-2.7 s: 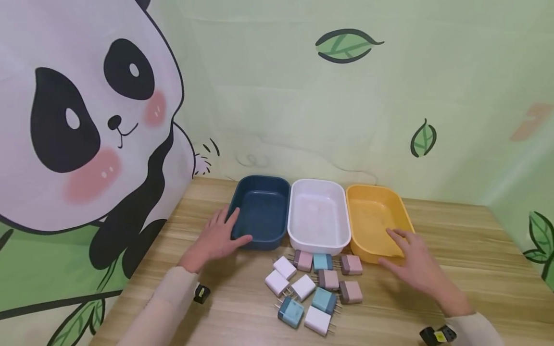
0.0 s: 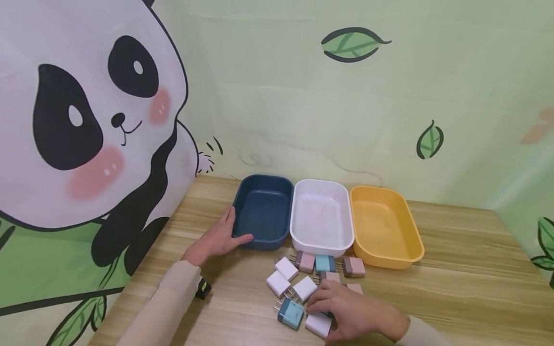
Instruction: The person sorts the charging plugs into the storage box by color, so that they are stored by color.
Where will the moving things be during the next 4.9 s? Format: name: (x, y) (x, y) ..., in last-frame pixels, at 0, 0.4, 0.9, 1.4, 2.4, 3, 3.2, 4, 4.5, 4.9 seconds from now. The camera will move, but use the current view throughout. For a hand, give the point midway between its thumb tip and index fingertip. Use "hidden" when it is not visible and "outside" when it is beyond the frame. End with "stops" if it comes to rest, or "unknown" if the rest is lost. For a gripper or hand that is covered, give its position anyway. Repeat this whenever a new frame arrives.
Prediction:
white charging plug: (318, 325) (318, 325) (317, 315) (319, 286) (301, 250) (288, 233) (285, 229) (283, 219) (280, 214) (280, 208)
right hand: (308, 315) (308, 315) (307, 303) (308, 278) (291, 245) (280, 228) (278, 223) (277, 215) (275, 210) (274, 206)

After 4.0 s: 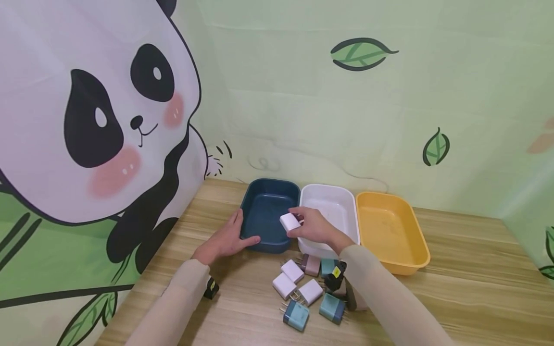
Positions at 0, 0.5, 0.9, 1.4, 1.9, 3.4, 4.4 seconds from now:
white charging plug: (290, 222) (287, 217) (287, 211) (287, 210) (275, 218) stops
right hand: (284, 218) (282, 213) (281, 209) (281, 207) (283, 204) (303, 268) (300, 284)

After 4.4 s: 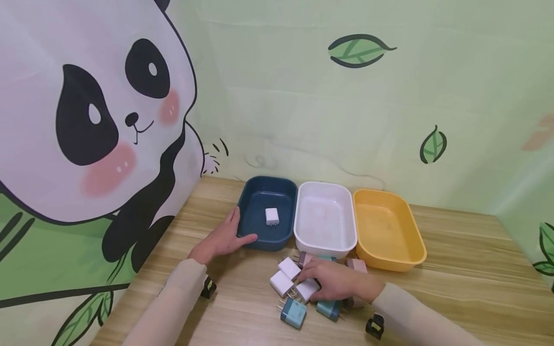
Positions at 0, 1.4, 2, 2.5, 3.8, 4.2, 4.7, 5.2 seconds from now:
white charging plug: (307, 288) (307, 281) (303, 266) (298, 249) (286, 226) (285, 224) stops
right hand: (298, 282) (296, 274) (294, 260) (289, 244) (277, 221) (277, 220) (275, 219) (273, 221)

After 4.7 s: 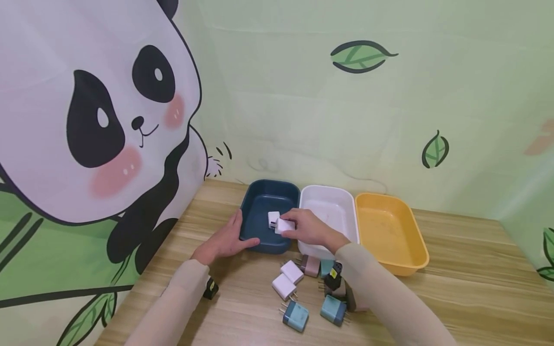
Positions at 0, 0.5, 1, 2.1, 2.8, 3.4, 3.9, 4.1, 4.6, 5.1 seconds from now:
white charging plug: (285, 226) (284, 227) (283, 230) (279, 235) stops
right hand: (277, 222) (275, 224) (275, 225) (276, 225) (285, 237) (288, 259) (287, 265) stops

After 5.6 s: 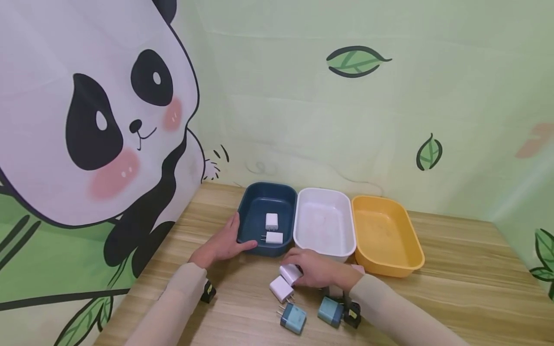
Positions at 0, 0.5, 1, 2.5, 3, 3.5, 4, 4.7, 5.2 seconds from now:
white charging plug: (290, 273) (290, 271) (289, 263) (286, 231) (284, 227) (276, 227) (270, 224) (263, 222) (261, 222)
right hand: (282, 267) (281, 264) (281, 257) (279, 227) (276, 223) (270, 223) (265, 221) (258, 219) (257, 217)

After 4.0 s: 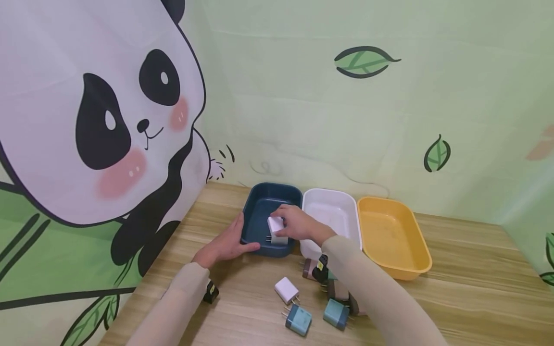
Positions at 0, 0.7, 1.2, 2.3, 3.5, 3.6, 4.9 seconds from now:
white charging plug: (275, 225) (268, 223) (266, 222) (262, 226) stops
right hand: (270, 222) (263, 219) (262, 217) (281, 232) (281, 279) stops

